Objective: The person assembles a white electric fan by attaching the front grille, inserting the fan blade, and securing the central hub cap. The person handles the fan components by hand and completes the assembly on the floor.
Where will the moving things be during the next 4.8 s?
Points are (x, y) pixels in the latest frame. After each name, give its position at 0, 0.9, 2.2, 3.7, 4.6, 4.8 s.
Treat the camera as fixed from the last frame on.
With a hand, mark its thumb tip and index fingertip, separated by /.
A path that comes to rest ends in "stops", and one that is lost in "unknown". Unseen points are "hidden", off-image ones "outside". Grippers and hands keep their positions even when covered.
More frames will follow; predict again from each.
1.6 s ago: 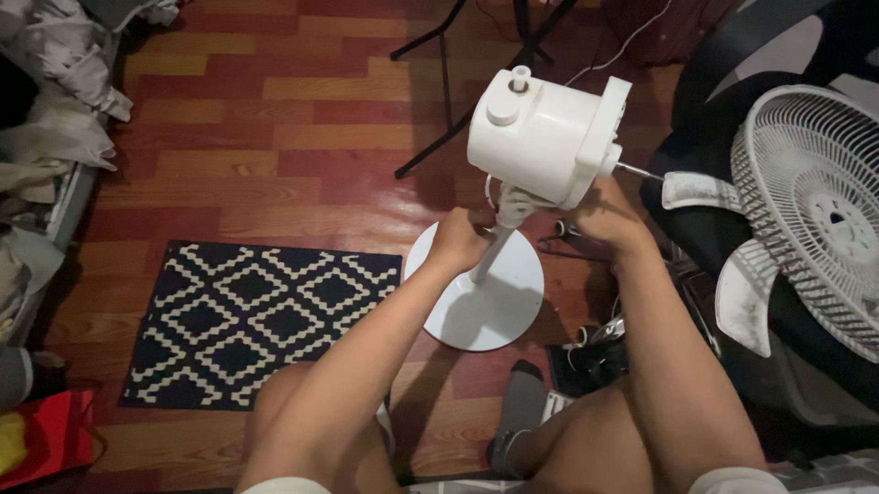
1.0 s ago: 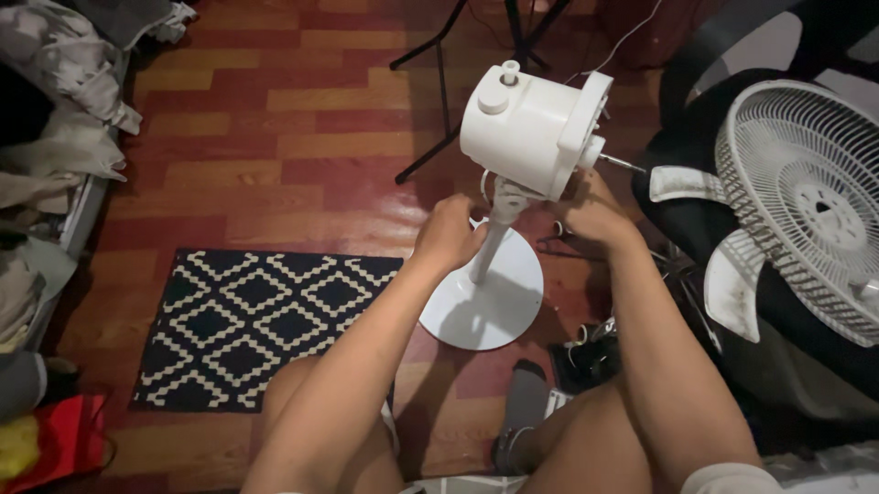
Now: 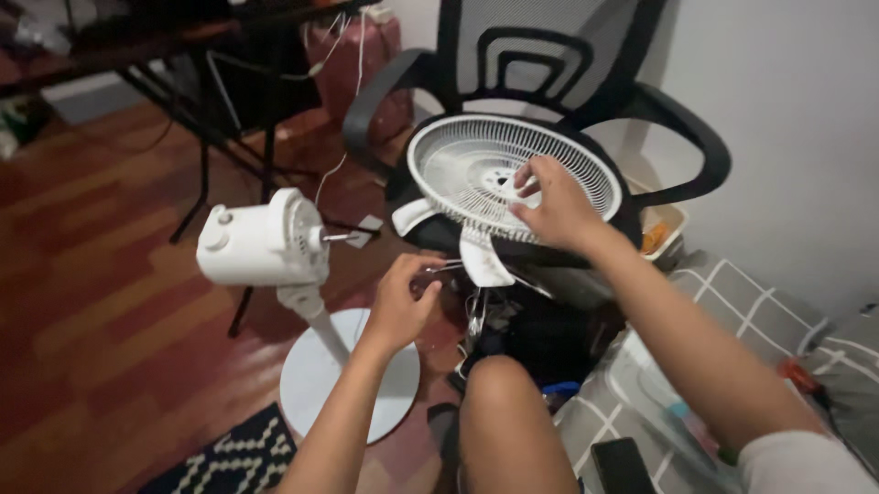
small white tightening knob: hidden (519, 193) (234, 326) (282, 315) stops
left hand: (439, 285)/(440, 263) (424, 284)/(424, 260) (240, 327)/(230, 325) (280, 322)/(283, 309) (281, 306)/(284, 307) (285, 315)/(283, 307)
right hand: (512, 207)/(520, 186) (516, 198)/(524, 192) (310, 311)/(320, 304) (318, 304)/(314, 290) (293, 303)/(297, 280) (303, 302)/(304, 288)

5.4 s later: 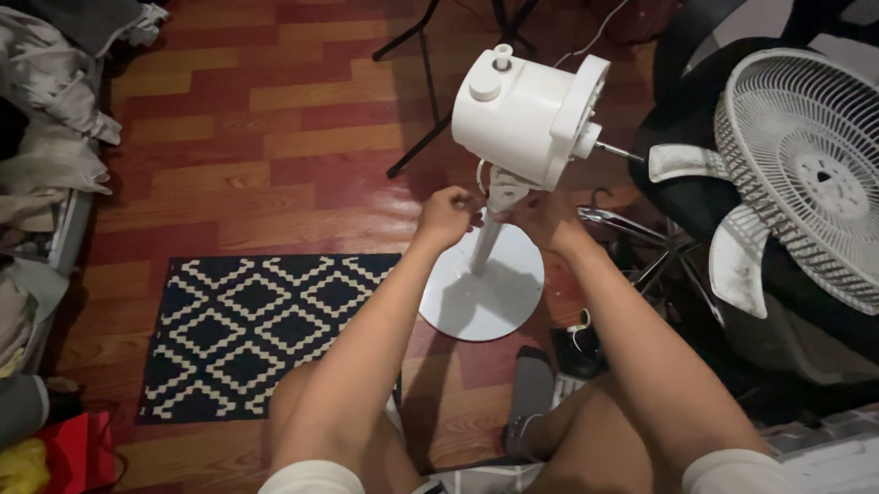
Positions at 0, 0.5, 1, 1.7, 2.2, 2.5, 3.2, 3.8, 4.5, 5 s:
right hand: (497, 218)/(505, 197) (498, 220)/(508, 198) (500, 220)/(506, 198) (505, 220)/(514, 201) (496, 218)/(501, 193) (501, 212)/(499, 194) (494, 224)/(506, 197) (520, 208)/(508, 187) (508, 215)/(510, 197) (500, 223)/(507, 201)

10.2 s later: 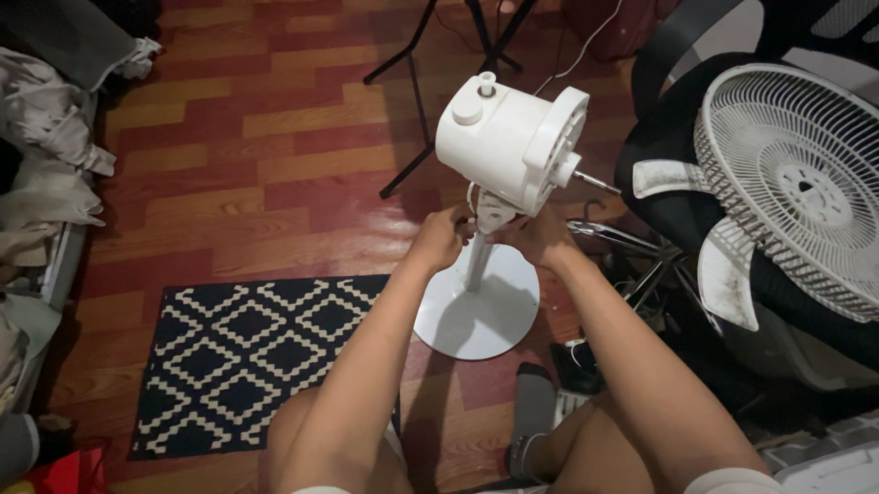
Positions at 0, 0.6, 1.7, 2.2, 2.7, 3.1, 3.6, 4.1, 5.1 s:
left hand: (471, 225)/(475, 218) (469, 221)/(474, 211) (472, 210)/(477, 233) (468, 208)/(474, 223) (469, 209)/(473, 223) (471, 208)/(476, 230) (469, 211)/(471, 229) (467, 215)/(469, 228) (472, 219)/(472, 213)
right hand: (487, 243)/(496, 214) (491, 242)/(499, 211) (495, 233)/(505, 218) (509, 258)/(516, 221) (537, 230)/(557, 217) (496, 181)/(540, 87) (510, 176)/(532, 104) (506, 182)/(528, 106) (524, 198)/(575, 86)

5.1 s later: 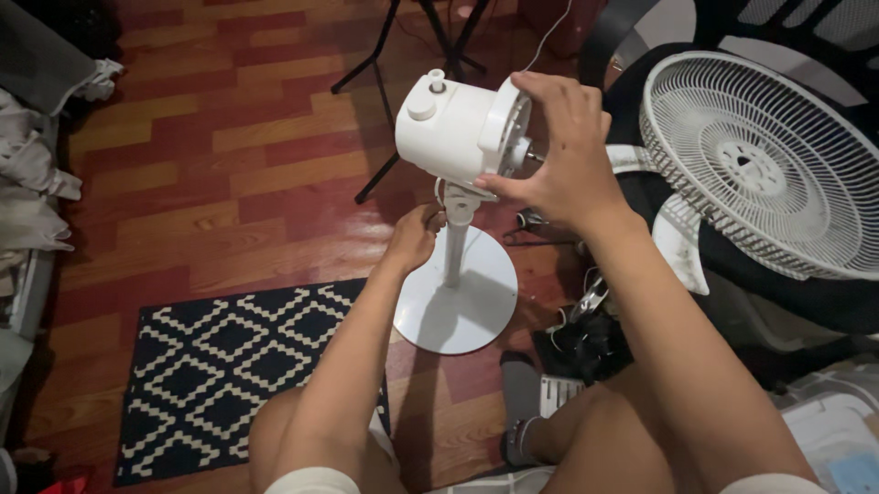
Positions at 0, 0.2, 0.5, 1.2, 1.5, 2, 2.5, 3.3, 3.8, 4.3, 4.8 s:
white pedestal fan body with motor: (461, 199) (463, 200) (469, 203) (465, 203) (475, 209) (494, 232) (494, 232) (487, 199) (480, 197) (468, 181) (459, 179)
left hand: (443, 216)/(443, 211) (445, 232)/(442, 210) (439, 226)/(446, 206) (444, 221)/(449, 210) (452, 238)/(436, 210) (521, 268)/(521, 233) (616, 292)/(623, 269) (502, 198)/(455, 174) (498, 196)/(465, 163) (484, 179)/(459, 131) (472, 186)/(457, 145)
right hand: (482, 188)/(519, 79) (487, 189)/(523, 82) (490, 192)/(527, 80) (491, 192)/(526, 82) (498, 196)/(539, 82) (614, 246)/(626, 202) (764, 291)/(785, 276) (526, 233)/(535, 213) (519, 215)/(533, 187) (519, 211)/(528, 187) (511, 207)/(520, 183)

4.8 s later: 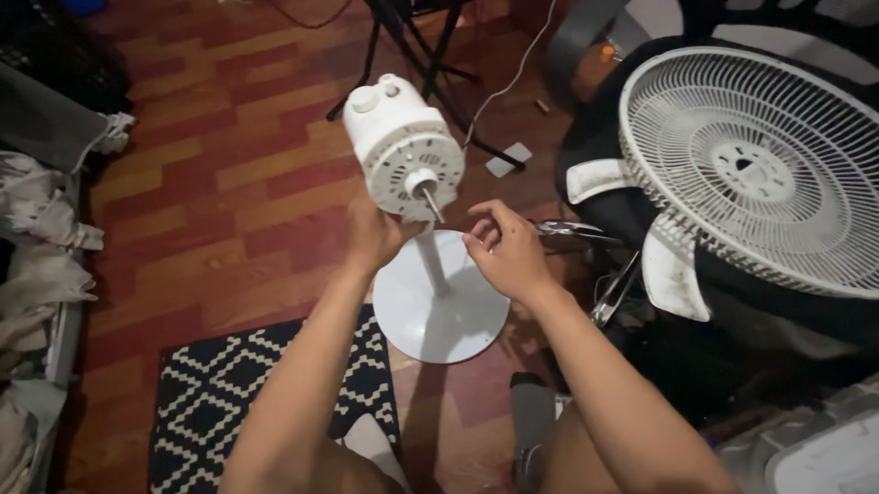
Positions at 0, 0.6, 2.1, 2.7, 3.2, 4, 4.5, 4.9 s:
round white fan grille: (751, 169) (751, 169) (762, 169) (807, 144) (661, 100) (423, 199) (418, 194) (414, 175)
left hand: (429, 221)/(407, 183) (417, 272)/(384, 226) (662, 290)/(675, 247) (651, 225)/(614, 173) (409, 234)/(377, 171) (272, 348)/(262, 347) (271, 325)/(267, 329) (274, 302)/(273, 306)
right hand: (466, 239)/(473, 214) (456, 242)/(462, 222) outside outside (858, 239)/(875, 205) (601, 246)/(614, 201) (587, 226)/(602, 185) (575, 201)/(591, 158)

